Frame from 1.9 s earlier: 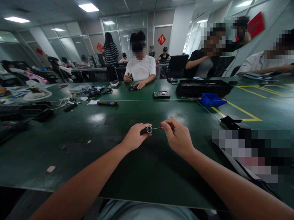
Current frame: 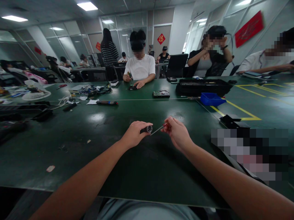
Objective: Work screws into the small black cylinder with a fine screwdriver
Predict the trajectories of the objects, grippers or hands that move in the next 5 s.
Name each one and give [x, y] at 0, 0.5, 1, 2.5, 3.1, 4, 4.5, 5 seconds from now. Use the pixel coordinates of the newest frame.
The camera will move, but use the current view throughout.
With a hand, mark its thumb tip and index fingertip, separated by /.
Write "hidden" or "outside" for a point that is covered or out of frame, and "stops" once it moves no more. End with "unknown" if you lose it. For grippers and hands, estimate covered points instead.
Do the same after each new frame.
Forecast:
right hand: [168, 116]/[165, 121] [168, 117]/[165, 119] [163, 119]/[164, 124] [166, 118]/[163, 120] [171, 115]/[167, 119] [167, 119]/[164, 120] [162, 121]/[162, 124] [164, 120]/[159, 123]

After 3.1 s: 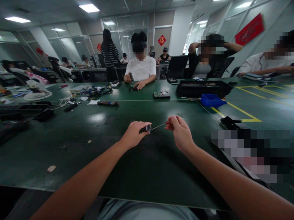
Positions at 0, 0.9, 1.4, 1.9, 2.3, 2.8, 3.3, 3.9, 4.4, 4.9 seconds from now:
left hand: [149, 132]/[152, 124] [150, 133]/[152, 124] [149, 133]/[151, 124] [149, 133]/[151, 125] [149, 133]/[151, 124] [149, 133]/[151, 125] [149, 132]/[152, 123] [147, 129]/[148, 122] [154, 138]/[156, 134] [154, 141]/[154, 137]
right hand: [172, 116]/[168, 119] [168, 119]/[165, 121] [163, 121]/[163, 125] [165, 121]/[160, 124] [165, 122]/[160, 124] [165, 121]/[162, 124] [169, 116]/[166, 120] [173, 115]/[170, 118] [171, 116]/[167, 118] [168, 117]/[165, 120]

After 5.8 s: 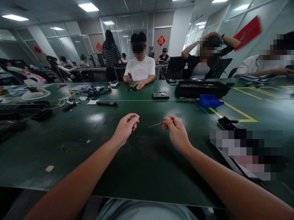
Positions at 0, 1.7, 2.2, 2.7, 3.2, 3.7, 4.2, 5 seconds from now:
small black cylinder with silver rim: hidden hidden hidden [25, 121] [107, 113] [146, 129] [144, 126] [144, 128]
right hand: [166, 117]/[164, 120] [164, 118]/[162, 122] [163, 119]/[161, 123] [163, 119]/[161, 123] [164, 118]/[161, 123] [161, 119]/[162, 126] [167, 117]/[163, 118] [166, 118]/[163, 119]

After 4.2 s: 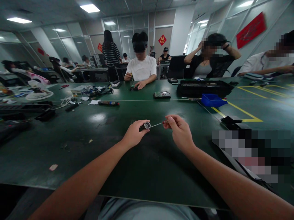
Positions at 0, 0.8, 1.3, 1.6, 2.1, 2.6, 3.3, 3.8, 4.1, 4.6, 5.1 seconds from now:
right hand: [168, 117]/[165, 118] [168, 118]/[165, 119] [161, 122]/[167, 129] [160, 125]/[162, 127] [162, 123]/[159, 126] [164, 122]/[162, 120] [170, 115]/[167, 120] [164, 119]/[164, 125] [163, 122]/[163, 124] [164, 122]/[160, 124] [167, 117]/[163, 121]

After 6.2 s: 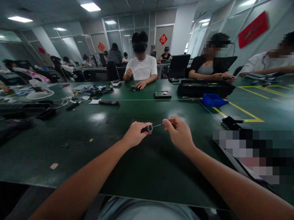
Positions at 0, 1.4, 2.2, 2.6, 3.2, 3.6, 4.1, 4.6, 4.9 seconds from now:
right hand: [164, 120]/[164, 124] [171, 115]/[168, 120] [163, 122]/[163, 124] [164, 121]/[162, 126] [166, 118]/[164, 120] [170, 116]/[168, 120] [164, 119]/[162, 121] [166, 118]/[164, 121] [170, 118]/[167, 119]

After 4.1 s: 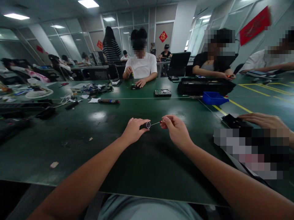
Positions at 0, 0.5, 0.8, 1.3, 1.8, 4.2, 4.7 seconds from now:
right hand: [164, 117]/[162, 119] [166, 117]/[163, 120] [170, 116]/[166, 118] [167, 117]/[165, 120] [166, 117]/[164, 119] [162, 121]/[161, 123] [162, 121]/[160, 124]

